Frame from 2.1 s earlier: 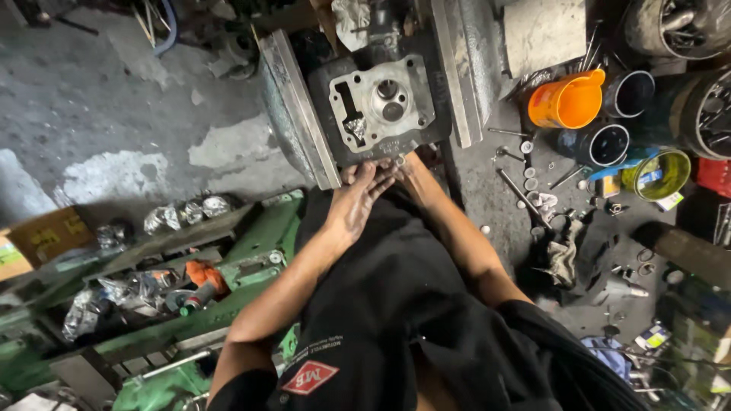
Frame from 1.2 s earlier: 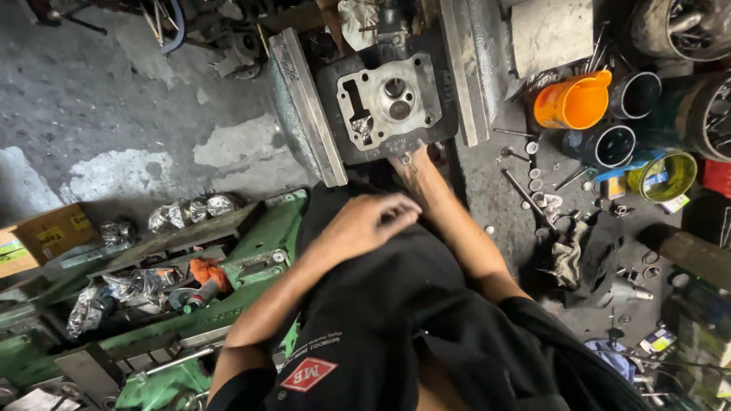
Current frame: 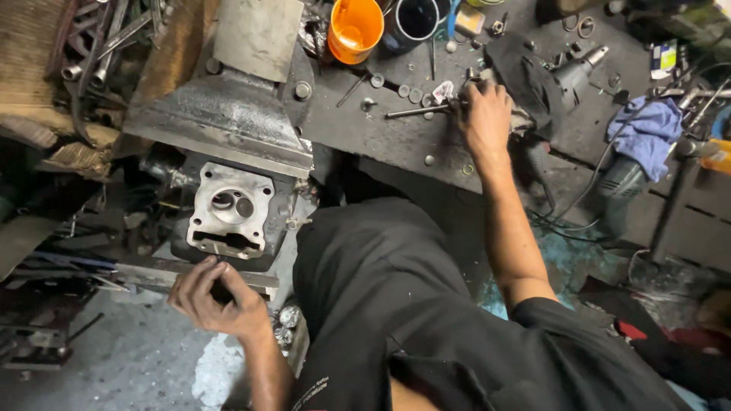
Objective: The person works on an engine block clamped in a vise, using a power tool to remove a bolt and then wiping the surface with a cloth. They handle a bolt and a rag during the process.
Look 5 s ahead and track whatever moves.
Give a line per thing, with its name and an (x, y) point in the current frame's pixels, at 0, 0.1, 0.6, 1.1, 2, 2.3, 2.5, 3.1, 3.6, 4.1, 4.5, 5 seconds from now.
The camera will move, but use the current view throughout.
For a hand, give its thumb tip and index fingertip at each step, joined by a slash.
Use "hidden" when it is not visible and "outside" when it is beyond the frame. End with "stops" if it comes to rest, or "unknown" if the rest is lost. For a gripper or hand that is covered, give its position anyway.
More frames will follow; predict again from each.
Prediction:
silver ring wrench: hidden hidden hidden hidden hidden hidden hidden (715, 158) (476, 201) (347, 237) (353, 257) (349, 249)
left hand: (223, 262)/(223, 265) (222, 263)/(220, 265) (233, 278)/(227, 281) (266, 270)/(236, 258) unknown
right hand: (456, 101)/(470, 83) (462, 94)/(478, 71) (412, 145)/(415, 135) (369, 227)/(363, 205) (605, 137)/(625, 132) (608, 131)/(617, 132) (617, 127)/(624, 129) outside/(728, 156) (463, 198)/(465, 177) (335, 230)/(317, 211) (335, 246)/(315, 223) (339, 243)/(322, 219)

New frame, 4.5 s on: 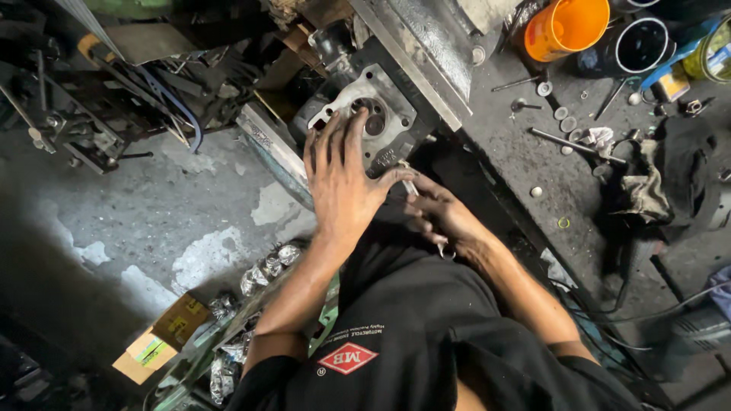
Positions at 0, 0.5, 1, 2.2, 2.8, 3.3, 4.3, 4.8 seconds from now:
silver ring wrench: (424, 212) (423, 204) (474, 166) (692, 190) (682, 182) (686, 167) stops
thin dark engine valve: hidden hidden (344, 114) (328, 98) (343, 116) (453, 184) (472, 214) (456, 222)
left hand: (412, 174)/(360, 109) (415, 171)/(366, 108) (354, 135)/(353, 103) (343, 98)/(318, 90) (349, 129)/(345, 97) (426, 201)/(438, 168) (470, 239)/(459, 196) (468, 246)/(459, 207)
right hand: (412, 196)/(401, 170) (417, 195)/(409, 170) (473, 193)/(483, 166) (699, 220)/(716, 207) (671, 189)/(697, 180) (625, 182)/(634, 166) (500, 220)/(510, 212) (466, 232)/(473, 226)

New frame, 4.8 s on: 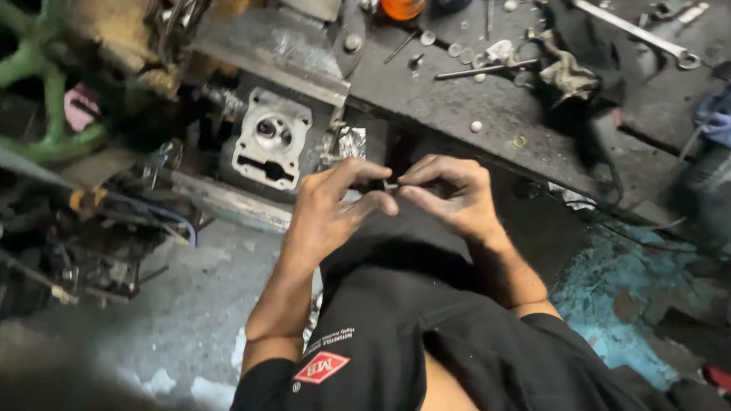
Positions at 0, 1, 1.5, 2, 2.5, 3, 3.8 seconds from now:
thin dark engine valve: (391, 185) (476, 73) (455, 21) (457, 53) (449, 61) (453, 74) (481, 76)
left hand: (399, 203)/(379, 169) (489, 73)/(476, 57) (446, 30)/(437, 27) (442, 56)/(439, 55) (435, 69)/(433, 65) (440, 84)/(437, 79) (468, 84)/(465, 75)
right hand: (407, 191)/(410, 183) (501, 79)/(500, 70) outside outside outside outside outside

